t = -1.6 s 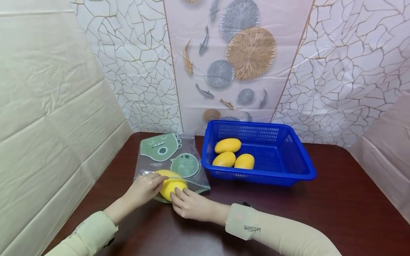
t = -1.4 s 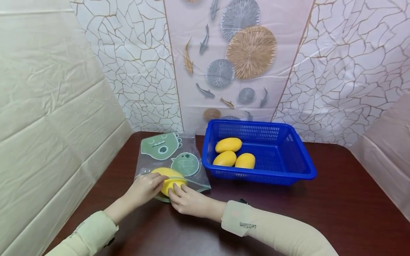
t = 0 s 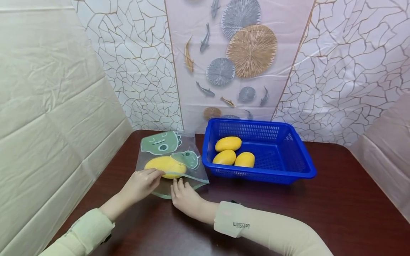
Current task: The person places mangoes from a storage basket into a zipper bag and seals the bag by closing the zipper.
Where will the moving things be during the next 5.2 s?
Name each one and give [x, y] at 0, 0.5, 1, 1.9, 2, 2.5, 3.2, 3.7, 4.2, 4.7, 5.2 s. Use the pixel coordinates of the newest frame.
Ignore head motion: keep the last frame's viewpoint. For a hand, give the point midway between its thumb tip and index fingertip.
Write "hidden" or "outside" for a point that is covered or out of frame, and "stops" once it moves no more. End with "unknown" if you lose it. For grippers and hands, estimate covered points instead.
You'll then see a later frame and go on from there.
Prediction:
left hand: [166, 175] [166, 181] [170, 182] [179, 175] [180, 174] [190, 172] [206, 168] [217, 157] [232, 152] [235, 150] [236, 148]
right hand: [177, 188] [190, 194] [200, 186] [220, 177] [222, 177] [235, 171] [254, 167] [260, 155] [262, 145] [260, 142] [254, 146]

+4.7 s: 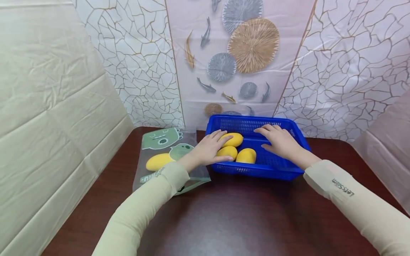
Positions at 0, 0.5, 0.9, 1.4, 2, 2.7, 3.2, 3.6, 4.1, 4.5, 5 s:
right hand: [261, 139] [255, 143] [255, 151] [252, 153] [251, 153] [250, 156] stops

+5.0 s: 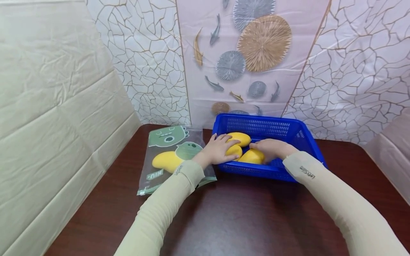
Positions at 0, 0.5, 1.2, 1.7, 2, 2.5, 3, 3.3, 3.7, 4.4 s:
yellow mango: [252, 157] [254, 157] [256, 155] [256, 153] [257, 152] [259, 150] stops
right hand: [260, 157] [260, 156] [261, 153] [261, 152] [261, 150] [264, 149] [267, 150] stops

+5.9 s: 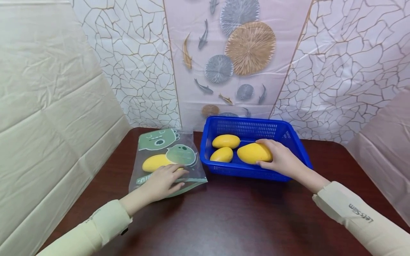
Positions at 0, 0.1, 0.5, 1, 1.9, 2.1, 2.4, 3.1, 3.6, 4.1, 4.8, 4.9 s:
yellow mango: [255, 153] [255, 153] [256, 153] [255, 153] [238, 164] [235, 167] [226, 172] [209, 189] [195, 193] [187, 193] stops
left hand: [191, 177] [188, 179] [181, 180] [173, 182] [163, 184] [161, 185] [159, 185] [159, 181] stops
right hand: [259, 152] [260, 152] [260, 152] [259, 152] [243, 162] [239, 164] [231, 170] [213, 188] [197, 195] [190, 197] stops

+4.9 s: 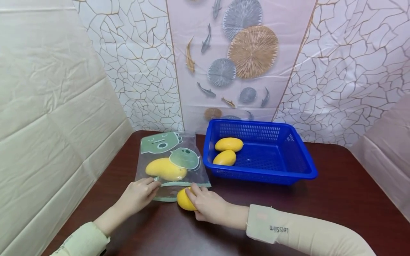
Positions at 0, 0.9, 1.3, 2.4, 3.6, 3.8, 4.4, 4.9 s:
yellow mango: [167, 169] [167, 169] [167, 169] [166, 162] [167, 155] stops
yellow mango: [190, 198] [178, 193] [175, 190] [172, 180] [169, 170] stops
right hand: [194, 199] [182, 195] [178, 193] [174, 185] [170, 178] [170, 181] [175, 195] [181, 204]

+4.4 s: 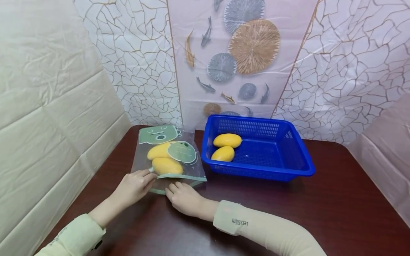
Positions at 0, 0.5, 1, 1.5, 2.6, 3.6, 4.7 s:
left hand: [161, 178] [161, 180] [160, 183] [159, 184] [174, 169] [207, 159] [222, 148]
right hand: [174, 191] [179, 200] [190, 203] [214, 198] [248, 174] [264, 169] [261, 161]

